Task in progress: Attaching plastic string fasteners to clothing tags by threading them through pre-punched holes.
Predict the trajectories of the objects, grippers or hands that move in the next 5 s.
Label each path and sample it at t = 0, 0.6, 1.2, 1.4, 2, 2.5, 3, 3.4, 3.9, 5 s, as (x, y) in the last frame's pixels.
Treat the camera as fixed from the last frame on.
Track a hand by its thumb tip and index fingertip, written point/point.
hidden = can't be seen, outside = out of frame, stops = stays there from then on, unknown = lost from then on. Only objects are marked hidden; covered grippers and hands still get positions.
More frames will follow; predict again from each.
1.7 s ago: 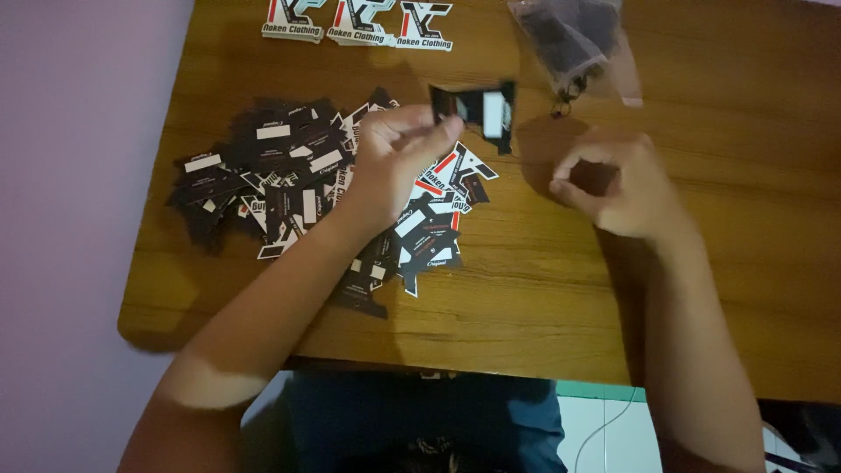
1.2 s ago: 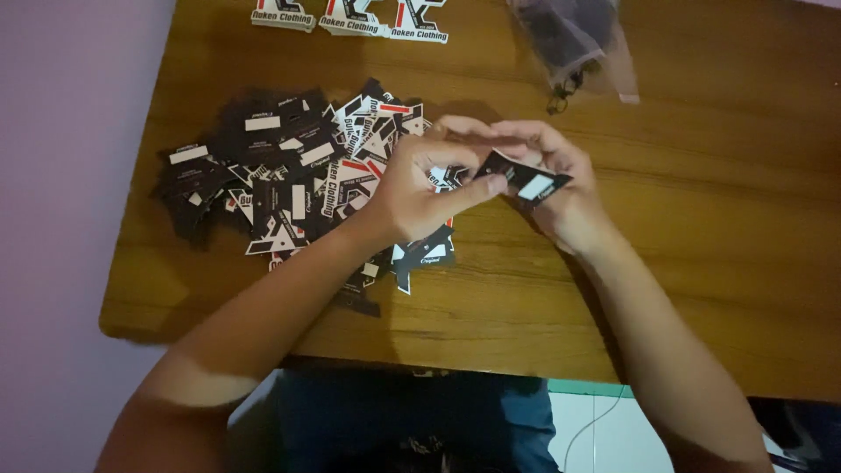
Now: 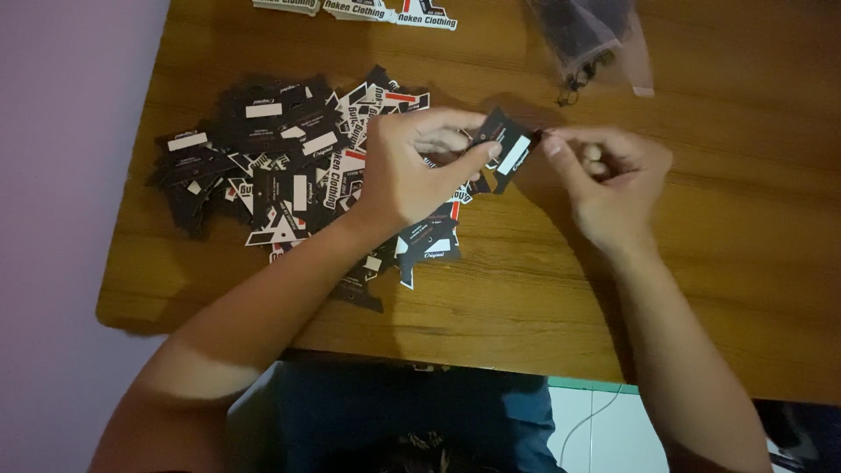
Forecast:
die-cut Noken Clothing tag: (505, 148) (513, 155) (513, 159) (508, 160) (506, 167) (505, 160) (472, 131) (465, 104) (461, 98) (475, 100)
black plastic string fastener: (539, 137) (517, 158) (511, 163) (510, 164) (511, 165) (513, 159) (519, 125) (523, 110) (526, 101) (516, 96)
left hand: (488, 148)/(486, 122) (494, 163)/(515, 139) (485, 172)/(511, 154) (491, 166)/(516, 151) (492, 169)/(508, 159) (487, 155)/(496, 156) (455, 115)/(459, 125) (445, 97)/(445, 108) (442, 88)/(443, 94) (434, 76)/(431, 84)
right hand: (548, 143)/(555, 131) (516, 161)/(517, 152) (509, 156)/(510, 157) (511, 160)/(509, 161) (509, 162)/(508, 168) (523, 166)/(520, 165) (571, 134)/(571, 135) (603, 118)/(603, 123) (601, 114)/(608, 122) (589, 122)/(598, 122)

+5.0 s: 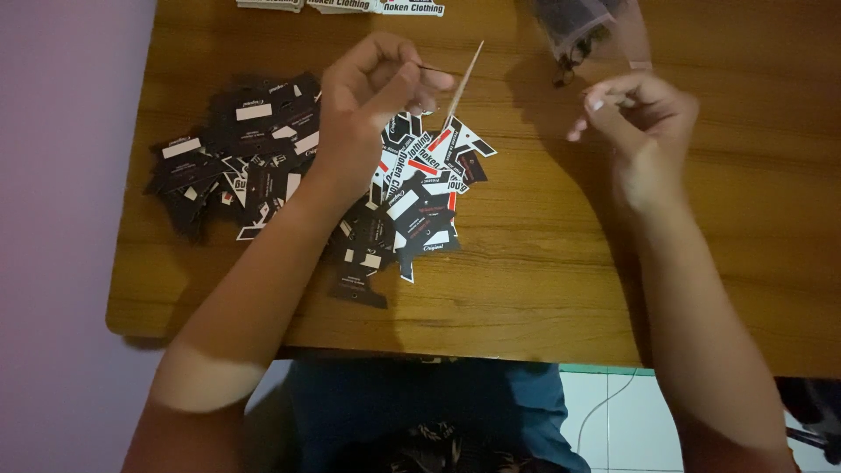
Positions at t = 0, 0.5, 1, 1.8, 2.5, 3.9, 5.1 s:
die-cut Noken Clothing tag: (463, 87) (485, 87) (483, 89) (489, 112) (487, 152) (491, 166) (485, 186)
black plastic string fastener: (505, 80) (504, 81) (504, 85) (505, 99) (514, 102) (514, 128) (531, 122)
left hand: (417, 65)/(415, 73) (414, 60)/(414, 71) (414, 61)/(418, 71) (425, 71)/(420, 88) (477, 109)/(481, 119) (515, 155)/(516, 142) (489, 163)/(504, 153)
right hand: (583, 102)/(592, 102) (583, 98)/(591, 103) (581, 100)/(590, 107) (589, 100)/(598, 106) (537, 123)/(542, 112) (518, 121)/(509, 124) (556, 95)/(549, 93)

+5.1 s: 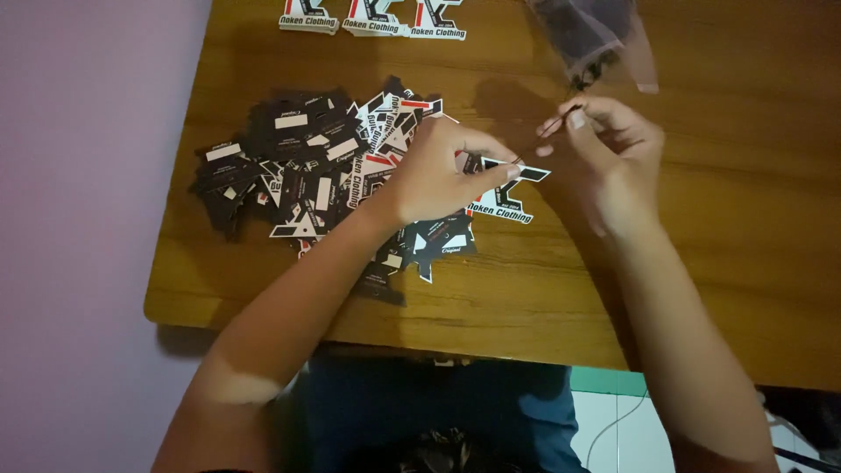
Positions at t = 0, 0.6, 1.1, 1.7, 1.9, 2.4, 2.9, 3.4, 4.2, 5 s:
die-cut Noken Clothing tag: (505, 192) (502, 198) (500, 191) (489, 171) (483, 159) (442, 23) outside (439, 11) stops
black plastic string fastener: (548, 135) (545, 139) (545, 134) (532, 112) (522, 121) outside outside outside outside outside
left hand: (509, 171)/(523, 163) (512, 171)/(524, 170) (507, 165)/(519, 162) (493, 149)/(506, 141) (488, 137)/(504, 125) (447, 3)/outside outside outside (434, 37)/(418, 14) (428, 32)/(422, 16)
right hand: (571, 112)/(564, 110) (570, 117)/(579, 93) (573, 114)/(576, 99) (528, 163)/(562, 80) (518, 153)/(544, 78) outside outside outside outside outside

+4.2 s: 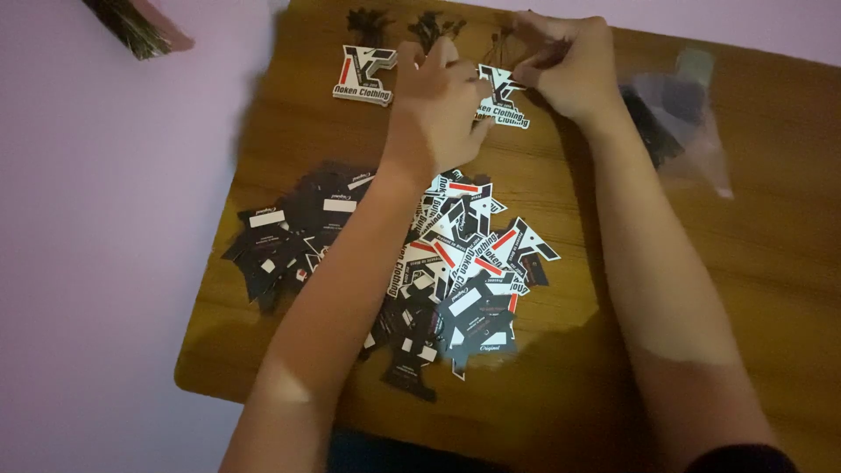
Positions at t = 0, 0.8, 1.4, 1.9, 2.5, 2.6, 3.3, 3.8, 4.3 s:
left hand: (492, 120)/(479, 96) (487, 116)/(482, 98) (477, 116)/(477, 107) (476, 117)/(482, 101) (487, 115)/(489, 98) (486, 117)/(492, 96) (480, 115)/(496, 111) (482, 115)/(485, 115) (479, 116)/(489, 108)
right hand: (522, 73)/(508, 20) (510, 74)/(522, 14) (514, 72)/(512, 26) (512, 73)/(517, 22) (522, 68)/(515, 19) (520, 67)/(516, 18) (542, 72)/(503, 10) (537, 58)/(502, 6) (555, 79)/(513, 57)

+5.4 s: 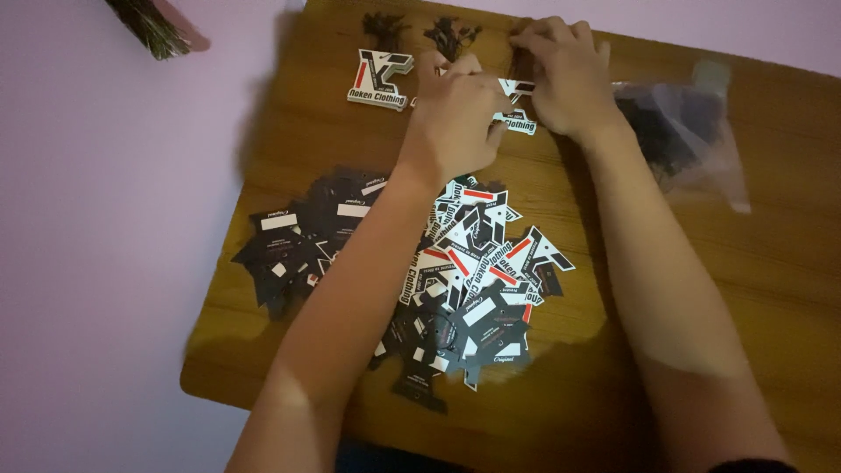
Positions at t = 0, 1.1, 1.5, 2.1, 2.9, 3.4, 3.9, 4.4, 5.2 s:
left hand: (496, 124)/(500, 120) (494, 126)/(503, 121) (496, 125)/(502, 122) (498, 123)/(507, 117) (484, 30)/(456, 74) unknown
right hand: (549, 71)/(513, 39) (559, 75)/(512, 52) (563, 74)/(518, 41) (580, 75)/(537, 73) (639, 28)/(600, 28) (437, 355)/(445, 265) (413, 315)/(419, 283) (520, 320)/(526, 260) (540, 308)/(537, 249)

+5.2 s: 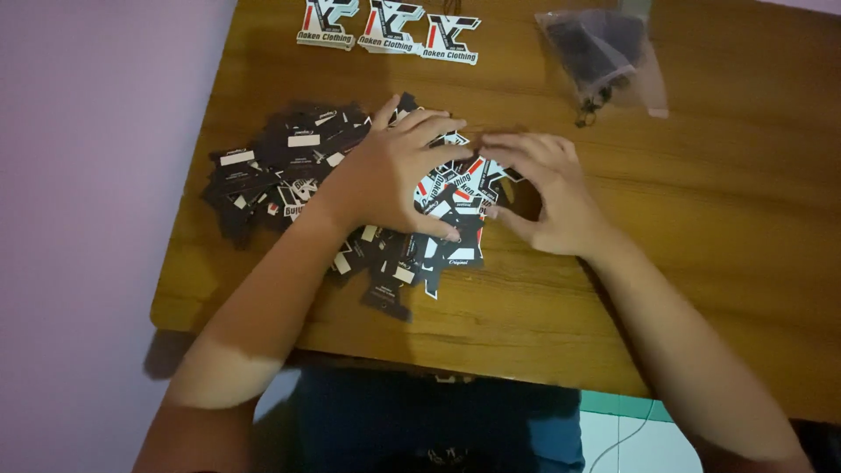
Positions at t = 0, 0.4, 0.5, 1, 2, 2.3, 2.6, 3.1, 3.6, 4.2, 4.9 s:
die-cut Noken Clothing tag: (489, 179) (489, 179) (489, 179) (484, 185) (501, 193) (514, 216) (508, 214) (512, 222) (511, 221) (521, 222) (520, 227)
black plastic string fastener: hidden hidden hidden hidden hidden hidden hidden (587, 111) (638, 105) (608, 122) (578, 138)
left hand: (457, 246)/(469, 159) (466, 243)/(474, 146) (475, 253)/(488, 143) (480, 229)/(485, 147) (532, 193)/(521, 186) (533, 208)/(530, 204) (521, 204)/(521, 192) (526, 212)/(512, 202) (528, 211)/(511, 209) (536, 208)/(543, 168) (530, 216)/(555, 154)
right hand: (486, 212)/(477, 155) (498, 207)/(494, 133) (497, 203)/(497, 131) (499, 180)/(519, 122) (533, 175)/(552, 120) (601, 128)/(618, 115) (575, 133)/(599, 124) (584, 125)/(589, 121) (645, 97)/(637, 109) (614, 118)/(618, 127) (566, 151)/(562, 147)

